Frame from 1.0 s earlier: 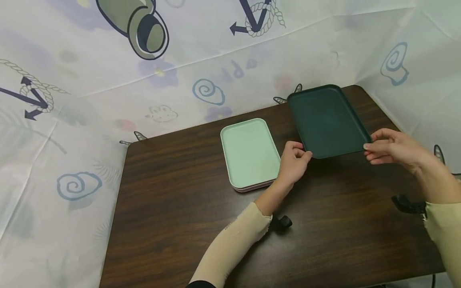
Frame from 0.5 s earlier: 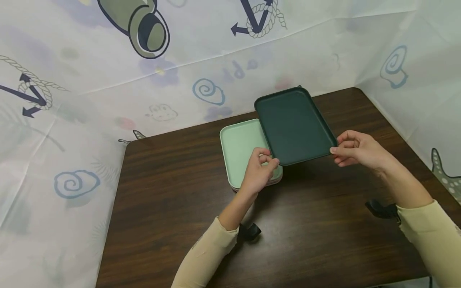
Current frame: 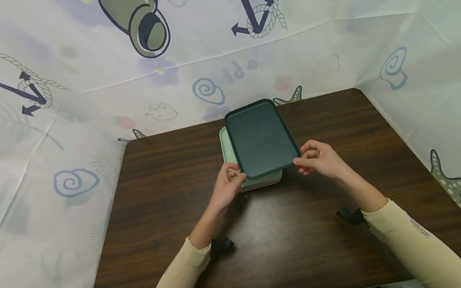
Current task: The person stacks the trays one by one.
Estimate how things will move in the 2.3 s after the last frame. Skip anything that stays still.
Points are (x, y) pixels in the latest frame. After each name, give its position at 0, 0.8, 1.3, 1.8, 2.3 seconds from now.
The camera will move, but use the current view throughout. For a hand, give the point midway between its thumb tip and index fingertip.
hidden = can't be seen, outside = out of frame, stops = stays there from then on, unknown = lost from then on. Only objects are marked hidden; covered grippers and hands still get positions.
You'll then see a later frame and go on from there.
dark green tray: (261, 138) (249, 150) (249, 152) (249, 152) hidden
left hand: (237, 171) (223, 178) stops
right hand: (291, 158) (273, 169) (272, 173) (272, 173) unknown

